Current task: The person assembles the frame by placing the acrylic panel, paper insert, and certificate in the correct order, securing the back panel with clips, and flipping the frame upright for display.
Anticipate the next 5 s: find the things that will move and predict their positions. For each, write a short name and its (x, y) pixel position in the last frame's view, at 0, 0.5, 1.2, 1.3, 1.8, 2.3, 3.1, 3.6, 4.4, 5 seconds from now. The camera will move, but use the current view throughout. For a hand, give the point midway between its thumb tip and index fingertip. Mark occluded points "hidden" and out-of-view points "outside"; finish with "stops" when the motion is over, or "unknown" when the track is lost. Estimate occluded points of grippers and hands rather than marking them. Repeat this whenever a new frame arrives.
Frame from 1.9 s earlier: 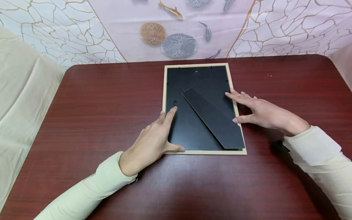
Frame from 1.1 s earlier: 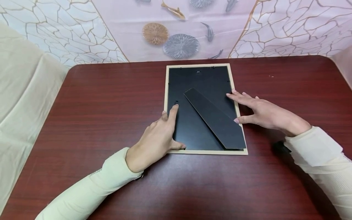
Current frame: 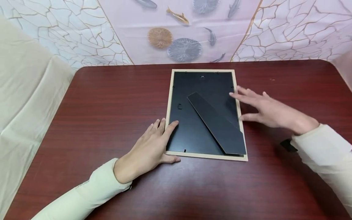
wooden picture frame: (206, 111) (206, 111) (201, 112) (201, 111) (195, 107) (196, 96) (208, 81) (217, 75) stops
left hand: (183, 140) (183, 143) (177, 140) (175, 138) (164, 127) (162, 116) (165, 86) (162, 75) (160, 75) (162, 89)
right hand: (237, 106) (232, 78) (228, 83) (230, 83) (240, 89) (241, 92) (212, 95) (214, 103) (219, 112) (233, 106)

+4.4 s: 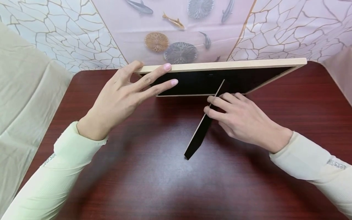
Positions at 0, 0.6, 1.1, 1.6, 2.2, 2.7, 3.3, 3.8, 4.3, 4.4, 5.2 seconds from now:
wooden picture frame: (212, 78) (212, 79) (212, 78) (210, 79) (209, 87) (207, 91) (210, 95) (212, 98) (211, 98) (210, 98) (203, 93)
left hand: (157, 78) (159, 91) (158, 84) (158, 77) (169, 66) (184, 53) (205, 41) (186, 85) (191, 151) (188, 150) (147, 101)
right hand: (214, 113) (227, 107) (302, 67) (294, 93) (273, 133) (233, 152) (204, 147) (234, 70) (227, 37) (226, 37) (259, 65)

